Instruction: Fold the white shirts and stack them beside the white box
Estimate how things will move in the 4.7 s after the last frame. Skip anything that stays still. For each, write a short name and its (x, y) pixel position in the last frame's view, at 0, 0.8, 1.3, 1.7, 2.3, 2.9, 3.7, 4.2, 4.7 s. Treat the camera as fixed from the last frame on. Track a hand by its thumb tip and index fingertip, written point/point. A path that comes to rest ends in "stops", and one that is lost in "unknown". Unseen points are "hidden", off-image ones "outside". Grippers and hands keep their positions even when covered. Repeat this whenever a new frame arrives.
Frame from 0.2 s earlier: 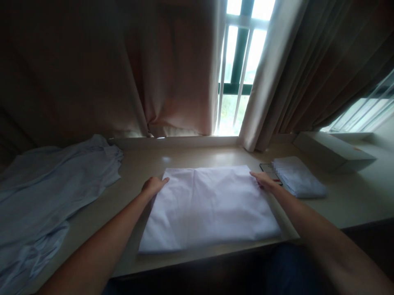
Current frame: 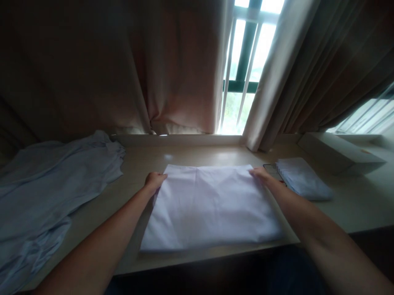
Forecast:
left hand: (168, 176)/(165, 180) (170, 199)/(168, 188) (173, 200)/(169, 188) (174, 197)/(169, 186) unknown
right hand: (247, 170)/(251, 173) (252, 184)/(252, 176) (245, 190)/(247, 181) (244, 187)/(246, 179) (243, 185)/(245, 177) (199, 180)/(202, 168) (233, 182)/(237, 173) (253, 187)/(260, 182) (253, 187)/(260, 189)

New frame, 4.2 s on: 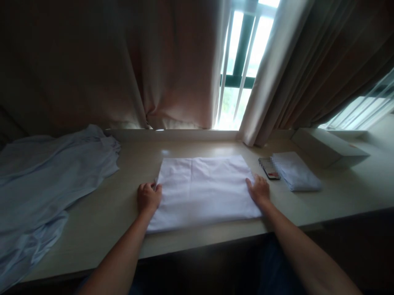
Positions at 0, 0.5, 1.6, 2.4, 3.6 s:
left hand: (160, 184)/(155, 184) (167, 189)/(158, 194) (165, 191)/(163, 190) (163, 193)/(160, 192) (163, 196)/(155, 186)
right hand: (248, 179)/(255, 174) (248, 179)/(255, 181) (250, 185)/(251, 179) (250, 185)/(248, 184) (256, 191)/(253, 183)

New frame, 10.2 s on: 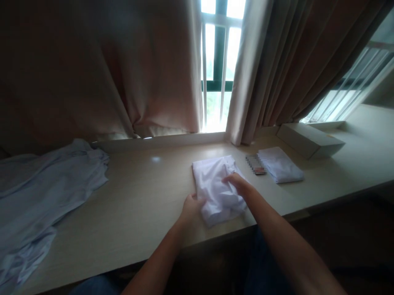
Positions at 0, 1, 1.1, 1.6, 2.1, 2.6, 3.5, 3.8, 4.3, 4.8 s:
white shirt: (217, 188) (188, 198) (187, 198) (190, 198) (203, 198) (198, 185) (196, 189) (195, 200) (193, 202) (192, 202)
left hand: (208, 198)/(202, 195) (208, 207)/(205, 202) (209, 207)/(206, 202) (202, 203)/(204, 200) (233, 212)/(231, 207) (195, 209)/(199, 206) (179, 195)/(175, 194) (174, 208)/(170, 207) (169, 212)/(165, 212) unknown
right hand: (224, 181)/(221, 174) (204, 174)/(208, 172) (205, 175)/(208, 172) (207, 174)/(210, 171) (228, 177)/(228, 174) (227, 180)/(229, 175) (223, 195)/(225, 191) (220, 219)/(222, 212) (222, 224)/(223, 220) (230, 218)/(235, 222)

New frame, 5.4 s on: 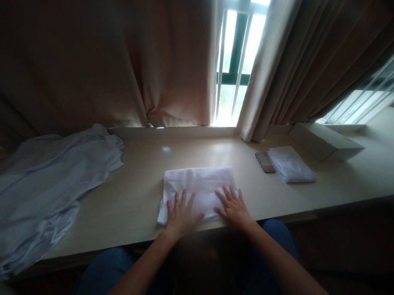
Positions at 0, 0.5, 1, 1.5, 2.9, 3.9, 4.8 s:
white shirt: (199, 194) (199, 198) (200, 198) (202, 199) hidden (206, 189) hidden
left hand: (202, 216)/(195, 197) (204, 179)/(200, 170) (197, 184)/(186, 173) (203, 216)/(195, 197) unknown
right hand: (216, 212)/(217, 194) (207, 177)/(210, 166) (206, 190)/(211, 175) unknown

